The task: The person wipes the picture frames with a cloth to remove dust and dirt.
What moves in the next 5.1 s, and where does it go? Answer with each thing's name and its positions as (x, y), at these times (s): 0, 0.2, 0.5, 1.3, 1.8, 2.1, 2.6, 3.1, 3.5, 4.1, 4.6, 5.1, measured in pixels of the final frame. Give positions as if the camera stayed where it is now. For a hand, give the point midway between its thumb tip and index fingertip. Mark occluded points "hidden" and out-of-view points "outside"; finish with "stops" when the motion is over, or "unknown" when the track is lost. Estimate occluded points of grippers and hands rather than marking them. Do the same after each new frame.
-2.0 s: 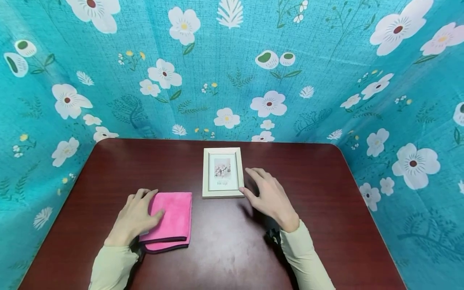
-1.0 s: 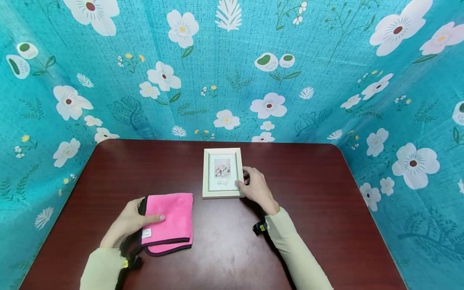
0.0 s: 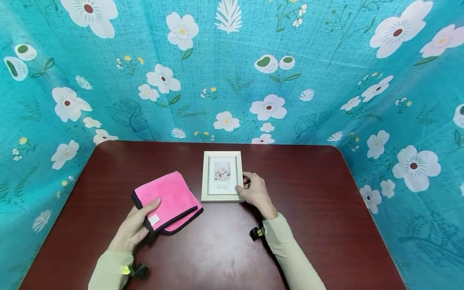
pink cloth with black trim: (167, 202) (168, 197) (169, 174) (198, 131) (217, 129) (223, 138) (226, 145) (226, 145) (224, 145) (213, 144) (203, 145) (193, 145)
left hand: (164, 198) (165, 191) (168, 170) (197, 136) (221, 137) (234, 144) (239, 155) (239, 155) (235, 153) (225, 155) (211, 157) (201, 154)

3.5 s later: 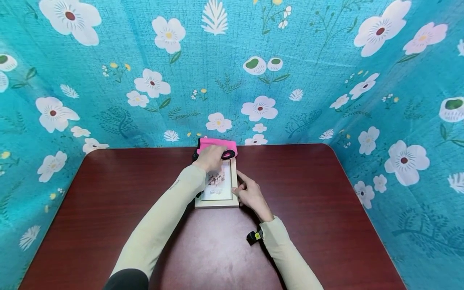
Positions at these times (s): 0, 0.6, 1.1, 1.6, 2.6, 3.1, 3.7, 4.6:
pink cloth with black trim: (217, 147) (205, 147) (195, 148) (185, 149) (211, 144) (220, 148) (217, 147) (198, 148)
left hand: (228, 155) (218, 158) (204, 160) (194, 157) (225, 148) (233, 158) (227, 158) (207, 159)

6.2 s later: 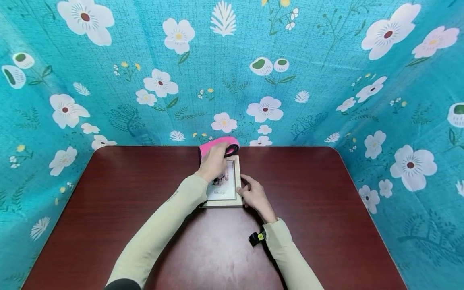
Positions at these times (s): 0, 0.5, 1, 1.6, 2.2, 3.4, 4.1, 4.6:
pink cloth with black trim: (218, 147) (221, 158) (215, 158) (202, 159) (200, 151) (221, 157) (209, 159) (200, 159)
left hand: (231, 153) (234, 165) (228, 168) (215, 164) (207, 155) (234, 165) (222, 164) (214, 163)

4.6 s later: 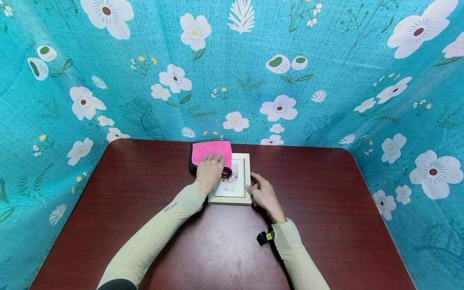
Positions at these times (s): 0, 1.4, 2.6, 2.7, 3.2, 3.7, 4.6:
pink cloth with black trim: (211, 156) (203, 156) (200, 174) (200, 175) (199, 182) (198, 189) (195, 150)
left hand: (225, 161) (209, 166) (204, 187) (203, 188) (202, 196) (200, 202) (201, 157)

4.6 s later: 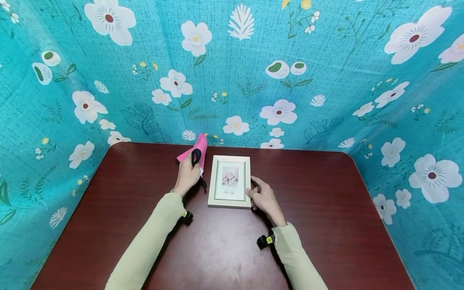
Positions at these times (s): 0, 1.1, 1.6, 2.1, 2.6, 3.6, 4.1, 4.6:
pink cloth with black trim: (195, 153) (202, 164) (201, 170) (200, 177) (199, 183) (198, 195) (196, 200) (191, 163)
left hand: (201, 160) (208, 174) (207, 184) (206, 191) (205, 197) (202, 210) (198, 213) (192, 169)

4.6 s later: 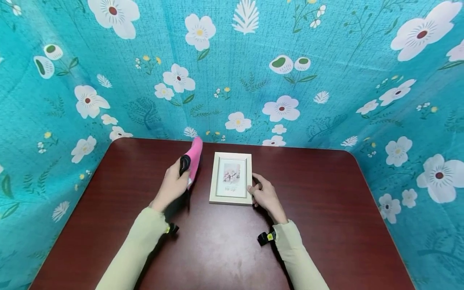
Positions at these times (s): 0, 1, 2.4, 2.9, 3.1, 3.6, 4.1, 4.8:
pink cloth with black trim: (193, 159) (210, 160) (206, 182) (205, 192) (205, 193) (204, 197) (203, 150) (213, 156)
left hand: (194, 165) (223, 167) (216, 192) (214, 201) (213, 203) (210, 208) (205, 156) (223, 163)

